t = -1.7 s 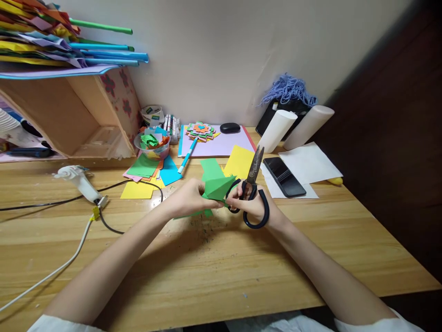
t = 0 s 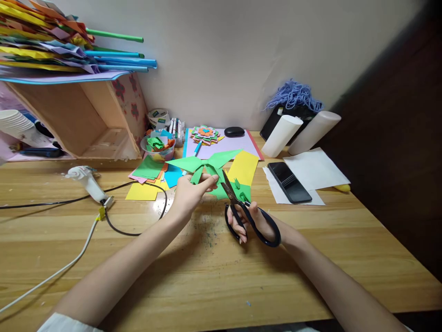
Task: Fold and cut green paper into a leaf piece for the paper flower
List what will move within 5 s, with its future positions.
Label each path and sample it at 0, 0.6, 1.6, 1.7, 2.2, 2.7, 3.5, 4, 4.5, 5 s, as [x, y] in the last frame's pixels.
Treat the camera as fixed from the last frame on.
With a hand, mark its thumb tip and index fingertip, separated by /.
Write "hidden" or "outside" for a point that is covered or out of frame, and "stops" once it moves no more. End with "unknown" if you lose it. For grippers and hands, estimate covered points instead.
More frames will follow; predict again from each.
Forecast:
green paper leaf piece: [206, 168] [206, 170] [205, 167] [205, 166] [223, 179] [225, 176] [226, 193] [227, 191] [219, 184] [225, 190]
black scissors: [242, 208] [240, 208] [238, 208] [241, 201] [258, 192] [259, 192] [253, 187] stops
left hand: [243, 178]/[238, 182] [245, 179]/[241, 185] [242, 177]/[238, 181] [243, 178]/[239, 182] [257, 194]/[252, 198] [251, 184]/[252, 183] [248, 194]/[248, 200] [253, 196]/[255, 193] [246, 183]/[247, 184] [253, 190]/[254, 189]
right hand: [282, 205]/[256, 226] [276, 206]/[257, 226] [267, 208]/[257, 223] [267, 192]/[258, 212] [259, 196]/[265, 196] [258, 197]/[267, 197] [267, 201]/[261, 191] [268, 208]/[255, 210] [257, 217]/[252, 190] [271, 204]/[257, 203]

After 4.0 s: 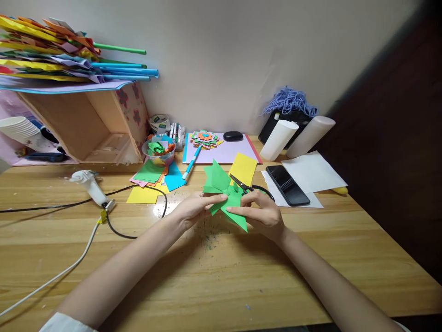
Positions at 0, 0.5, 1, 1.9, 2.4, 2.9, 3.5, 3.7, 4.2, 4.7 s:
green paper leaf piece: [227, 194] [218, 187] [224, 193] [222, 187] [222, 186] [224, 188] [226, 195] stops
left hand: [252, 199]/[253, 196] [245, 186]/[246, 187] [251, 193]/[252, 192] [254, 196]/[255, 198] [252, 192]/[252, 201] [256, 195]/[257, 197] [260, 201]/[258, 197] [261, 203]/[259, 199] [260, 201]/[259, 198] [258, 201]/[258, 197]
right hand: [266, 210]/[253, 212] [255, 220]/[250, 193] [269, 207]/[255, 206] [258, 209]/[251, 212] [257, 202]/[254, 215] [259, 201]/[257, 209] [260, 205]/[271, 195] [260, 208]/[272, 198] [260, 206]/[262, 206] [261, 205]/[260, 204]

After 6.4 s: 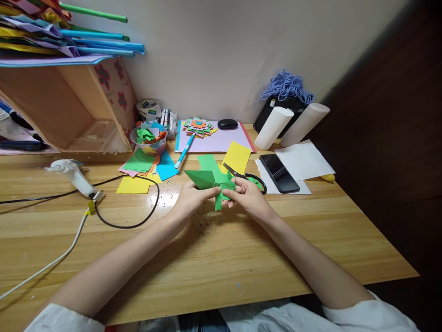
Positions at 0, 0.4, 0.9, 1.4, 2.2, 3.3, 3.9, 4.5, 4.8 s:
green paper leaf piece: [214, 184] [215, 184] [214, 179] [220, 183] [216, 177] [219, 179] [220, 179] [220, 179] [217, 175]
left hand: [245, 190]/[244, 186] [248, 193]/[245, 184] [245, 187]/[242, 184] [243, 188]/[238, 178] [236, 175]/[235, 176] [244, 181]/[244, 187] [246, 182]/[245, 188] [248, 188]/[243, 191] [246, 180]/[245, 179]
right hand: [246, 193]/[249, 191] [249, 187]/[249, 193] [247, 187]/[247, 192] [253, 183]/[250, 180] [273, 186]/[258, 175] [249, 193]/[249, 198] [247, 192]/[243, 200] [249, 193]/[251, 195] [253, 185]/[252, 183]

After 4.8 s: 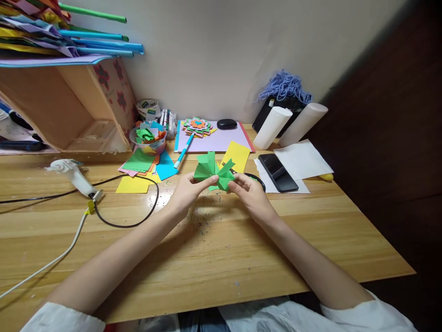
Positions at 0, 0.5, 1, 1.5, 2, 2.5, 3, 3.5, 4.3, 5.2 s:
green paper leaf piece: [216, 174] [220, 181] [219, 181] [220, 180] [219, 181] [219, 182] [220, 181] [220, 181] [216, 182] [216, 183]
left hand: [244, 179]/[244, 178] [249, 187]/[246, 191] [249, 188]/[247, 193] [248, 186]/[247, 195] [249, 191]/[245, 196] [250, 191]/[248, 193] [249, 192]/[248, 196] [248, 192]/[246, 197] [245, 193]/[245, 194] [246, 193]/[244, 193]
right hand: [251, 184]/[251, 182] [251, 185]/[254, 192] [249, 188]/[251, 190] [248, 189]/[249, 190] [249, 189]/[257, 192] [249, 190]/[250, 190] [250, 190]/[250, 190] [249, 191]/[250, 193] [252, 185]/[253, 199] [252, 186]/[253, 203]

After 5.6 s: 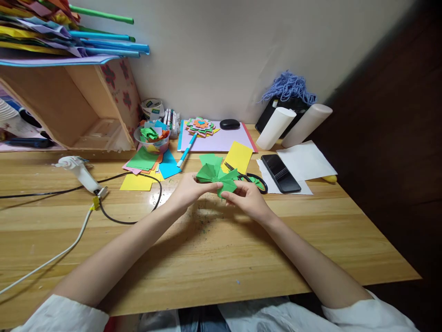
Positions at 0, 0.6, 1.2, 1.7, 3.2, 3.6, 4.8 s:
green paper leaf piece: [218, 178] [216, 177] [211, 140] stops
black scissors: [246, 178] [246, 178] [241, 175] [242, 180] [266, 154] hidden [232, 175]
small green paper scraps: [256, 184] [256, 184] [256, 184] [256, 184] [258, 176] [224, 150] [128, 119]
left hand: [248, 187]/[246, 184] [244, 185]/[243, 185] [241, 142]/[226, 149] [241, 154]/[237, 153] [284, 187]/[282, 178] [252, 165]/[250, 164] [174, 123]/[172, 125]
right hand: [245, 196]/[249, 198] [252, 184]/[247, 199] [258, 179]/[258, 186] [271, 183]/[273, 181] [295, 156]/[290, 156] unknown

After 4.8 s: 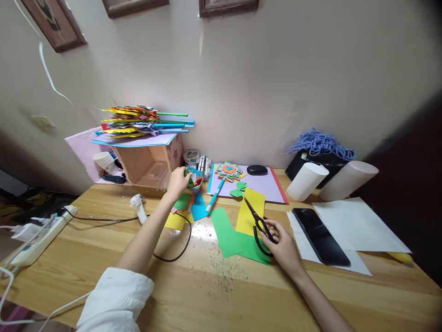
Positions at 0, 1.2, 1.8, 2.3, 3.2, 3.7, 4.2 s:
black scissors: [260, 225] [264, 222] [275, 222] [275, 222] [270, 221] stops
large yellow paper piece: [251, 212] [251, 212] [251, 212] [263, 224] [256, 214] stops
lilac paper sheet: [247, 183] [247, 183] [247, 183] [247, 183] [247, 183] [247, 183] [249, 172]
left hand: [216, 175]/[214, 176] [259, 211]/[258, 214] [256, 211]/[257, 204] [285, 266]/[292, 242] [264, 190]/[265, 187] [268, 195]/[269, 190] [269, 189]/[268, 187]
right hand: [286, 234]/[289, 226] [289, 231]/[293, 224] [300, 229]/[306, 224] [301, 230]/[307, 224] [295, 202]/[296, 200] [290, 195]/[286, 196] [298, 188]/[296, 189]

